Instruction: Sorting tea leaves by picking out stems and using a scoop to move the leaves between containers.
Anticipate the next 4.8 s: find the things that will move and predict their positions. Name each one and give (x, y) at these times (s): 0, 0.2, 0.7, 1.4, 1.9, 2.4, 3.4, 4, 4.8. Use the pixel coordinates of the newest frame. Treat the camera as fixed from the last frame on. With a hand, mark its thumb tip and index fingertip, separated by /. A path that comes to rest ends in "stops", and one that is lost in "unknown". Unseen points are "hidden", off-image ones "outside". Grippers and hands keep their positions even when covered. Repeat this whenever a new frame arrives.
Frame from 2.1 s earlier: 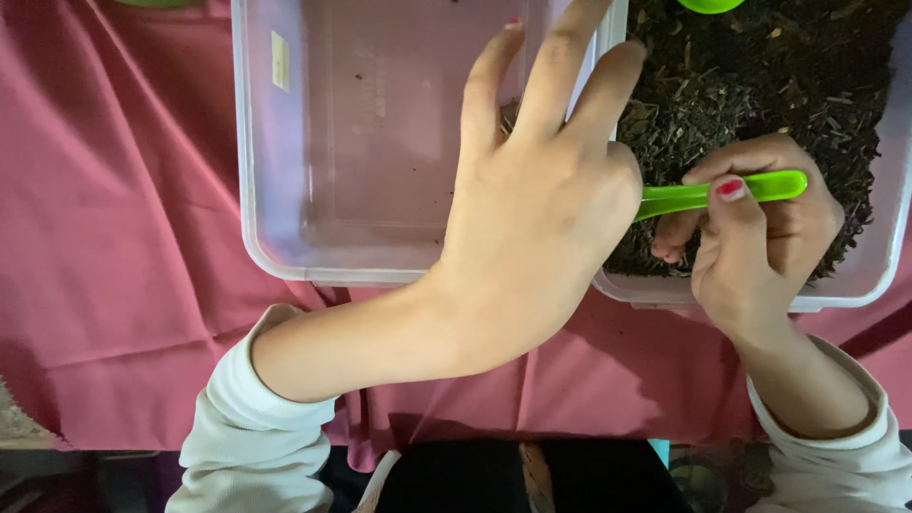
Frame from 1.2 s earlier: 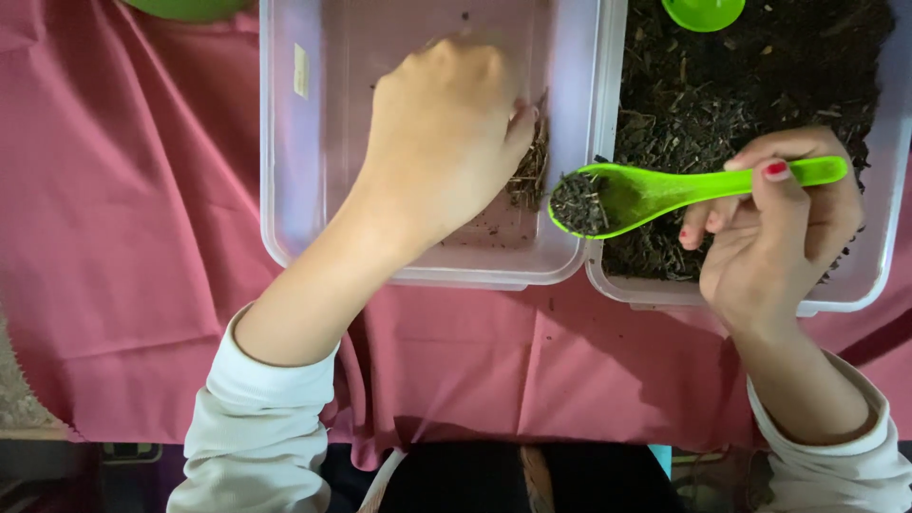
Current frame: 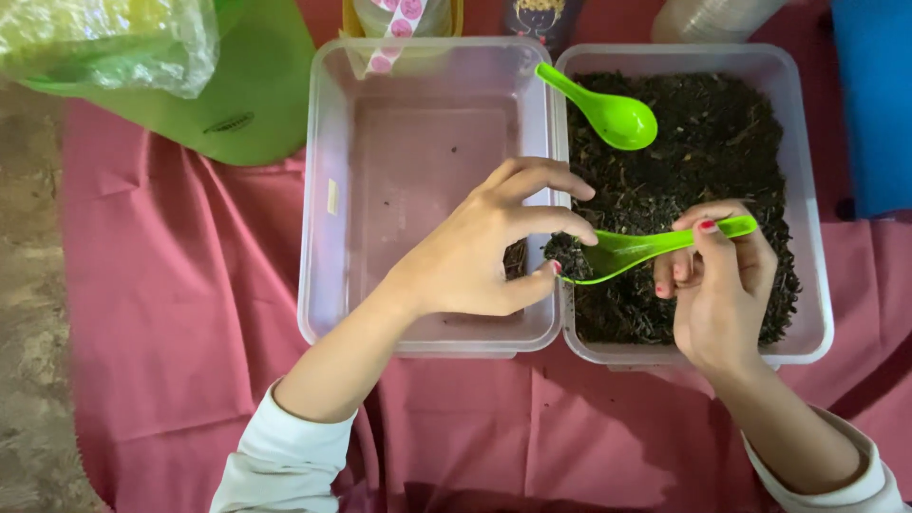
green plastic scoop: (648, 247) (652, 251) (698, 244) (796, 219) (749, 252) (758, 240) (763, 230) (812, 145) (743, 217)
dark loose tea leaves: (677, 192) (677, 192) (677, 192) (677, 192) (677, 192) (673, 207) stops
left hand: (548, 266)/(588, 248) (546, 281)/(592, 258) (557, 244)/(578, 222) (614, 319)/(631, 272) (614, 317)/(623, 284) stops
right hand: (699, 223)/(686, 233) (703, 225)/(690, 240) (729, 255)/(714, 244) (824, 242)/(810, 228) (786, 267)/(762, 256) (831, 213)/(793, 228) (805, 263)/(773, 259) (816, 208)/(800, 178) (757, 249)/(743, 244)

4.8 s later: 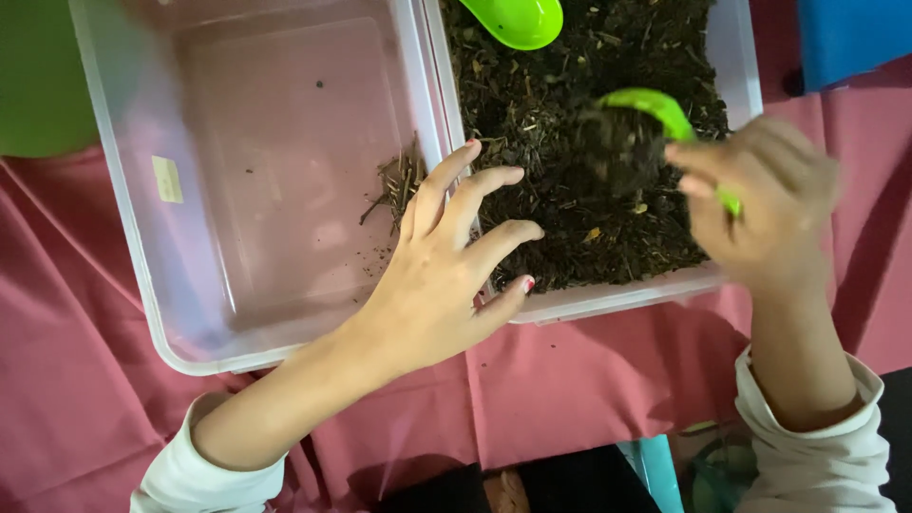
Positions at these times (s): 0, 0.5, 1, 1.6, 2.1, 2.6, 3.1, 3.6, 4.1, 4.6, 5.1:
green plastic scoop: (677, 125) (612, 231) (749, 65) (765, 152) (734, 166) (761, 128) (678, 127) (699, 146) (716, 146) (638, 202) (643, 183)
left hand: (527, 276)/(532, 244) (527, 280)/(533, 240) (526, 279)/(534, 242) (529, 280)/(534, 243) (529, 279)/(535, 242) (529, 280)/(535, 243) (522, 267)/(531, 231) (499, 238)/(504, 200) (506, 240)/(511, 211) (500, 241)/(534, 231) (491, 234)/(523, 221)
right hand: (694, 164)/(679, 159) (594, 292)/(609, 268) (756, 133)/(742, 105) (811, 200)/(778, 176) (776, 177)/(753, 172) (877, 81)/(809, 104) (725, 102)/(693, 115) (787, 83)/(731, 122) (813, 92)/(762, 130) (707, 151)/(653, 185) (718, 139)/(664, 167)

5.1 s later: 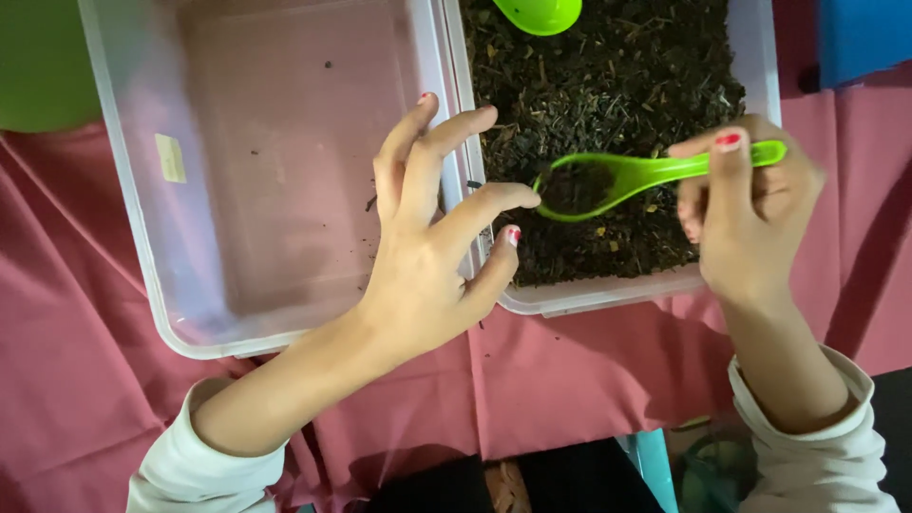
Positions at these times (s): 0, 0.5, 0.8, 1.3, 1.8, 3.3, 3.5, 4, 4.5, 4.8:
green plastic scoop: (653, 171) (671, 162) (664, 167) (661, 201) (661, 199) (772, 70) outside (702, 67) (707, 127) (692, 132)
thin pale tea stem: hidden hidden (562, 187) (551, 239) (553, 246) hidden hidden hidden hidden hidden
left hand: (498, 218)/(531, 205) (498, 217)/(526, 202) (500, 218)/(526, 199) (539, 235)/(539, 236) (535, 222)/(532, 243) (513, 242)/(527, 229) (511, 250)/(528, 231) stops
right hand: (732, 126)/(674, 155) (757, 128)/(700, 151) (749, 130)/(693, 156) (747, 144)/(690, 182) (742, 140)/(685, 181) (768, 176)/(767, 118) (798, 78)/(786, 30) (730, 98)/(706, 85) (779, 71)/(701, 110) (754, 111)/(707, 120)

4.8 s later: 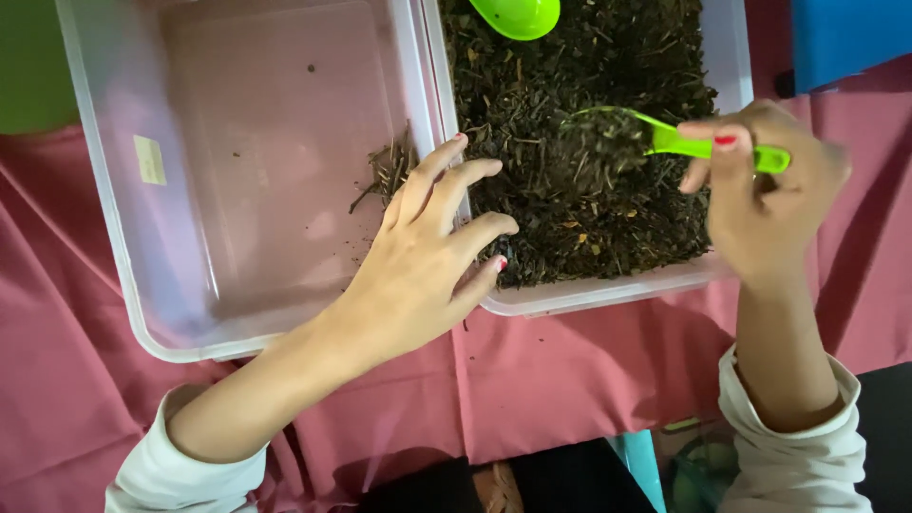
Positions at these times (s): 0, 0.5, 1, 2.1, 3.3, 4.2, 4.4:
green plastic scoop: (670, 140) (634, 166) (644, 195) (667, 128) (621, 48) (608, 147) (628, 138)
left hand: (497, 257)/(507, 234) (494, 260)/(504, 236) (497, 256)/(502, 235) (497, 257)/(498, 241) (497, 240)/(487, 172) (508, 251)/(506, 181) (509, 244)/(512, 186)
right hand: (729, 119)/(685, 127) (655, 229)/(649, 204) (676, 239)/(662, 228) (697, 139)/(684, 128) (648, 86)/(631, 56) (669, 121)/(613, 134) (711, 103)/(644, 127)

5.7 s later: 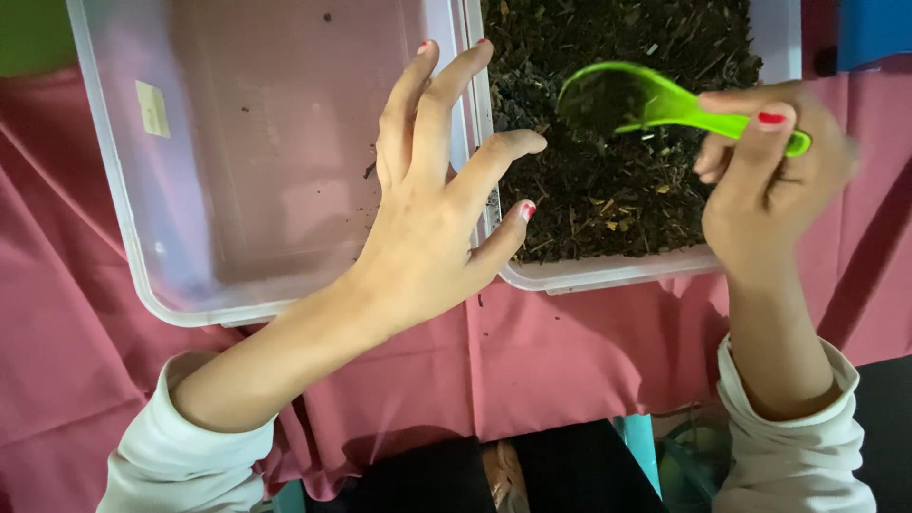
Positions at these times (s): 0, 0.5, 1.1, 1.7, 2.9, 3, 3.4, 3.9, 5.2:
green plastic scoop: (675, 108) (663, 112) (681, 163) (679, 181) (676, 153) (691, 135) (753, 74) (807, 126) (764, 112)
left hand: (511, 197)/(536, 149) (511, 199)/(536, 152) (523, 182)/(545, 162) (559, 191)/(542, 215) (527, 182)/(542, 199) (532, 189)/(548, 200) (520, 186)/(529, 204) (521, 197)/(526, 206) (521, 205)/(533, 205)
right hand: (776, 106)/(707, 100) (741, 103)/(680, 107) (799, 112)/(708, 142) (792, 125)/(715, 172) (761, 180)/(714, 158) (698, 210)/(699, 171) (788, 156)/(785, 103) (892, 213)/(868, 199) (795, 173)/(771, 175)

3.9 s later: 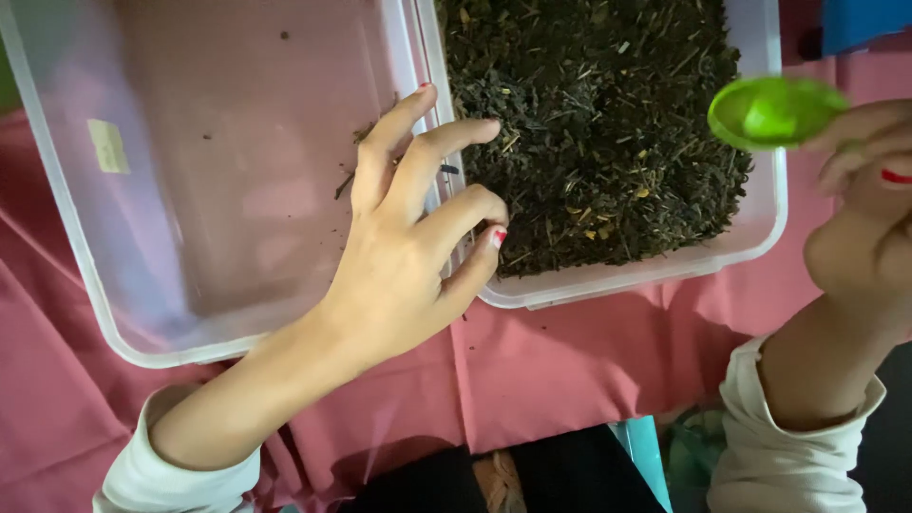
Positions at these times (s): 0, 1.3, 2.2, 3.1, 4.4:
green plastic scoop: (791, 114) (735, 113) (741, 170) (761, 104) (809, 58)
dark loose tea leaves: (598, 117) (591, 123) (587, 123) (590, 128) (594, 66)
left hand: (485, 218)/(489, 228) (487, 225)/(497, 226) (483, 217)/(497, 226) (487, 223)/(499, 228) (461, 225)/(478, 235)
right hand: (884, 202)/(857, 189) (769, 179)/(747, 178) (763, 127)/(776, 151) (849, 53)/(795, 66) outside/(907, 47)

